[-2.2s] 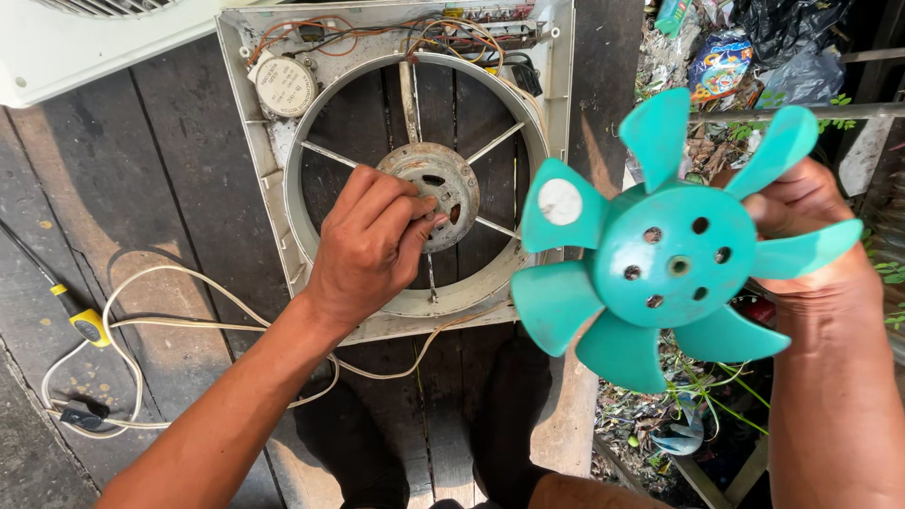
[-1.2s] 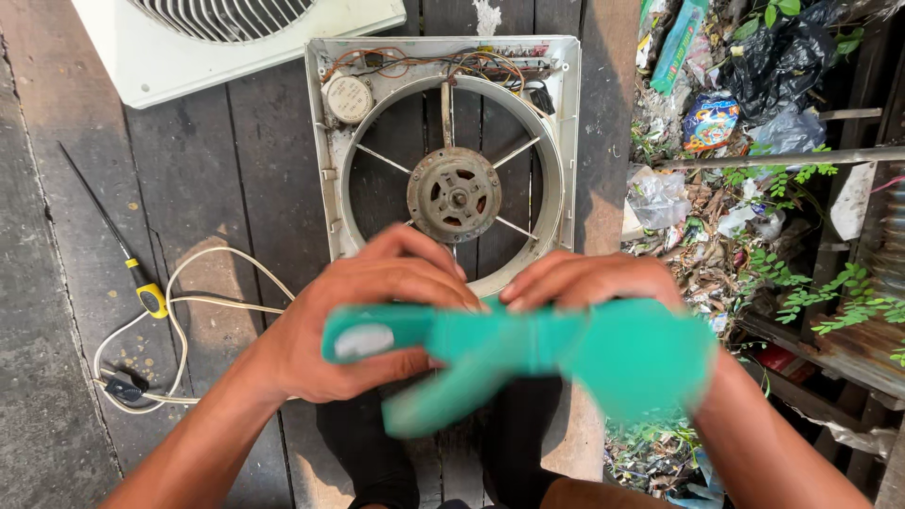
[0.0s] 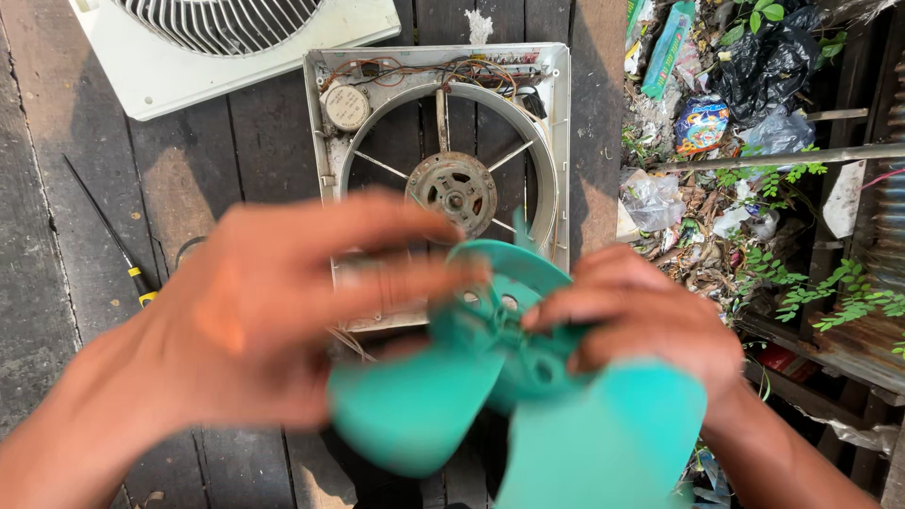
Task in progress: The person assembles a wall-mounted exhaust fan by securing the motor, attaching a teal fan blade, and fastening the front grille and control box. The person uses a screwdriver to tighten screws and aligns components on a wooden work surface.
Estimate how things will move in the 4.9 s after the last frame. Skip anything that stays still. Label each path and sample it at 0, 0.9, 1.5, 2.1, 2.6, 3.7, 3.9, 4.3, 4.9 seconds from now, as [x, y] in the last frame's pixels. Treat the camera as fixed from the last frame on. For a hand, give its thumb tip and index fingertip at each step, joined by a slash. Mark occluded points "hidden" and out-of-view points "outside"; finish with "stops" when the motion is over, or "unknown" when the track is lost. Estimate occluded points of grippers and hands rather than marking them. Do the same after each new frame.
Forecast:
teal fan blade: [512, 339] [473, 215] [466, 209] [463, 208] [461, 209] [456, 209] stops
left hand: [428, 353]/[478, 266] [441, 182]/[437, 176] [433, 181]/[428, 175] [430, 181]/[425, 174] [438, 202]/[417, 180] [434, 200]/[416, 181] stops
right hand: [580, 381]/[580, 361] [515, 228]/[519, 207] [507, 222]/[511, 202] [505, 221]/[508, 198] [504, 220]/[508, 195] [495, 222]/[500, 196] [493, 220]/[499, 194] [493, 217]/[497, 192] [489, 218]/[493, 187]

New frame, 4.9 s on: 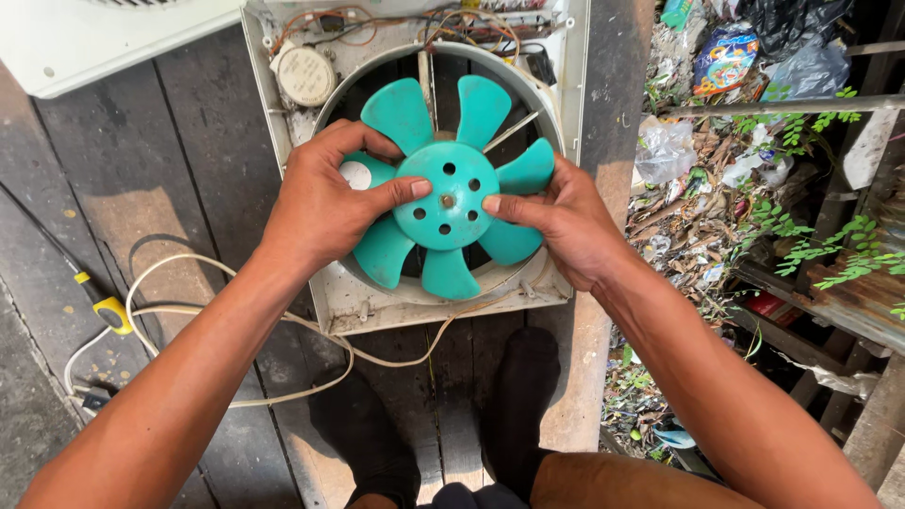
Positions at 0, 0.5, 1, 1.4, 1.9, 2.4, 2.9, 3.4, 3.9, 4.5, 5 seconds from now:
teal fan blade: [447, 199] [451, 202] [464, 193] [467, 196] [458, 186] [461, 190] [455, 183] [454, 178] [461, 187] [452, 186] [454, 172]
left hand: [428, 189]/[396, 163] [442, 185]/[410, 154] [438, 195]/[396, 166] [390, 98]/[376, 90] [419, 50]/outside [442, 198]/[389, 147] [447, 195]/[399, 159] [448, 186]/[405, 152] [426, 195]/[416, 155] [443, 220]/[440, 130] [441, 286]/[402, 225]
right hand: [490, 204]/[495, 163] [491, 213]/[513, 189] [499, 191]/[521, 143] [565, 108]/[569, 87] [493, 78]/[479, 34] [522, 183]/[579, 128] [483, 195]/[543, 123] [485, 194]/[555, 130] [513, 179]/[568, 110] [450, 276]/[491, 190] [545, 165]/[547, 122]

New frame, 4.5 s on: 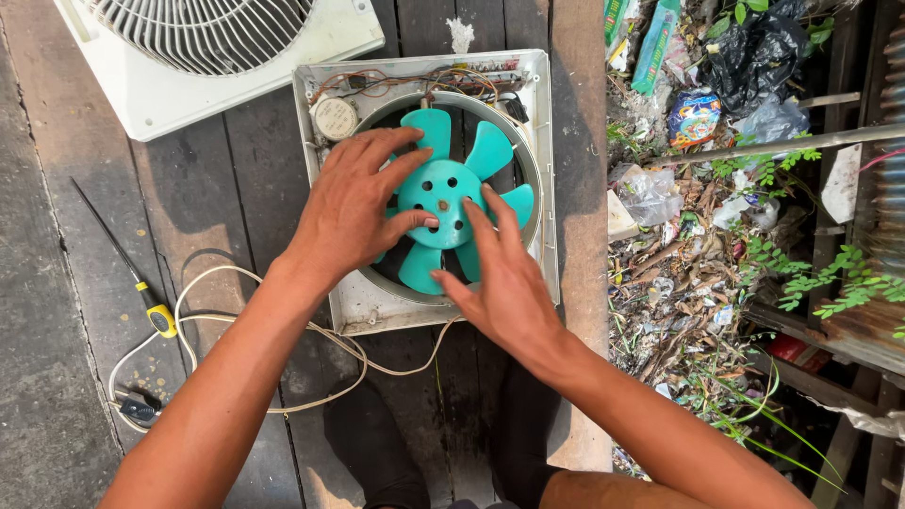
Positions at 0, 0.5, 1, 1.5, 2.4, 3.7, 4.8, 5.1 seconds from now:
small metal nut: hidden hidden hidden hidden outside [439, 207] [427, 215] [426, 215]
left hand: [433, 225]/[428, 151] [432, 279]/[400, 228] [367, 192]/[373, 182] [293, 244]/[276, 217] outside [413, 216]/[411, 189] [417, 220]/[414, 205] [411, 222]/[409, 198]
right hand: [441, 277]/[472, 203] [516, 185]/[515, 150] [487, 268]/[495, 261] [467, 199]/[486, 175] outside [444, 218]/[440, 192] [432, 232]/[427, 204] [425, 228]/[434, 204]

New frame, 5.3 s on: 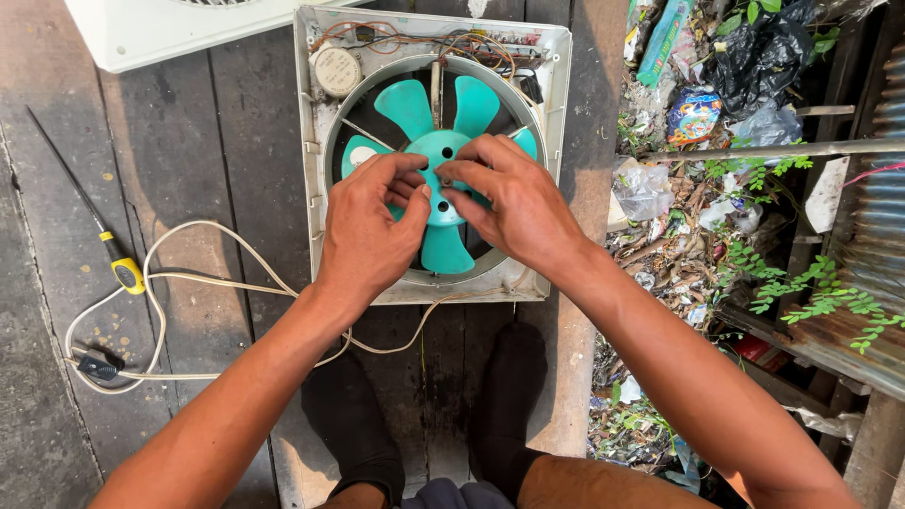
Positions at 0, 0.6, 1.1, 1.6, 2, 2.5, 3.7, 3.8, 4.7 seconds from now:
left hand: [424, 188]/[425, 160] [426, 196]/[425, 164] [425, 204]/[428, 168] [427, 209]/[435, 168] [430, 215]/[431, 168] stops
right hand: [447, 201]/[445, 168] [444, 191]/[449, 169] [447, 188]/[447, 170] [443, 186]/[450, 166] [444, 185]/[452, 163] [440, 179]/[456, 160] stops

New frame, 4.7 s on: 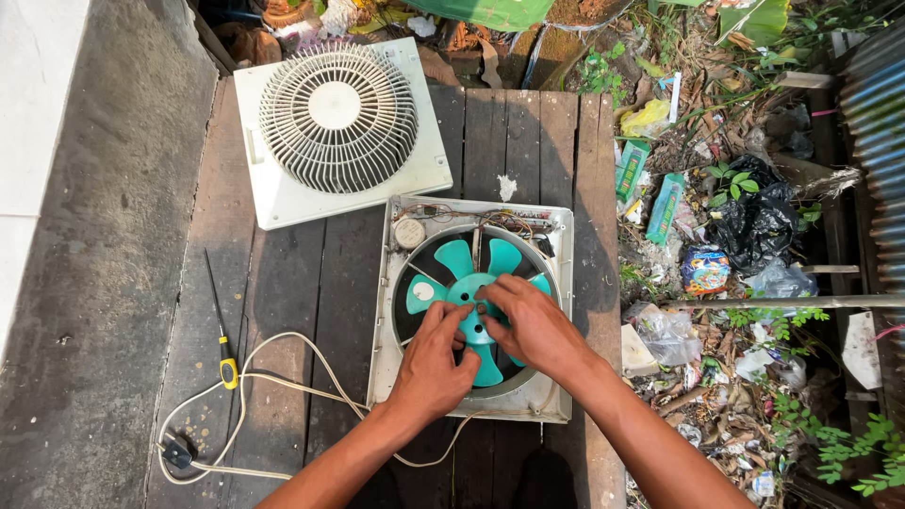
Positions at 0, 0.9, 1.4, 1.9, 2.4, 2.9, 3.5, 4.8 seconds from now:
left hand: [471, 352]/[473, 306] [471, 358]/[473, 310] [470, 360]/[472, 313] [468, 346]/[456, 304] [466, 349]/[456, 305] [457, 338]/[444, 289] stops

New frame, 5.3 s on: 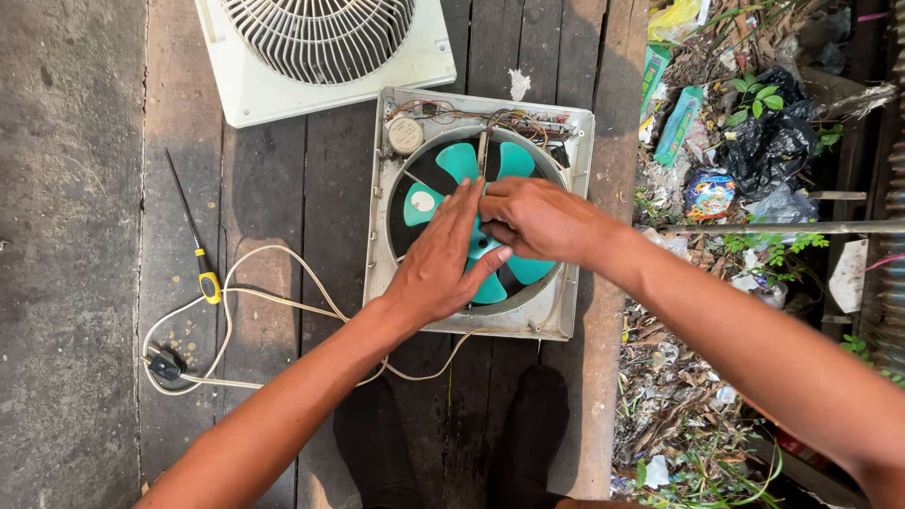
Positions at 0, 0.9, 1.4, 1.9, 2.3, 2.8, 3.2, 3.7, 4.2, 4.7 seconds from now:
white square fan housing with motor: [477, 215] [477, 215] [477, 215] [477, 215] [477, 215] [477, 225] [472, 219] [370, 126] stops
white front grille cover: [322, 34] [322, 34] [322, 34] [322, 34] [322, 34] [322, 34] [322, 34] outside outside outside
left hand: [506, 256]/[479, 183] [487, 247]/[478, 193] [417, 279]/[409, 272] [427, 373]/[421, 353] [377, 303]/[376, 302] [387, 276]/[364, 243] [360, 263]/[356, 235] outside/[133, 6] [136, 6]/[150, 10] outside/[63, 25]
right hand: [494, 232]/[491, 219] [490, 239]/[489, 220] [564, 251]/[569, 249] [550, 265]/[555, 262] [588, 251]/[603, 242] [581, 243]/[580, 229] [589, 227]/[586, 217] outside/[428, 2] outside outside

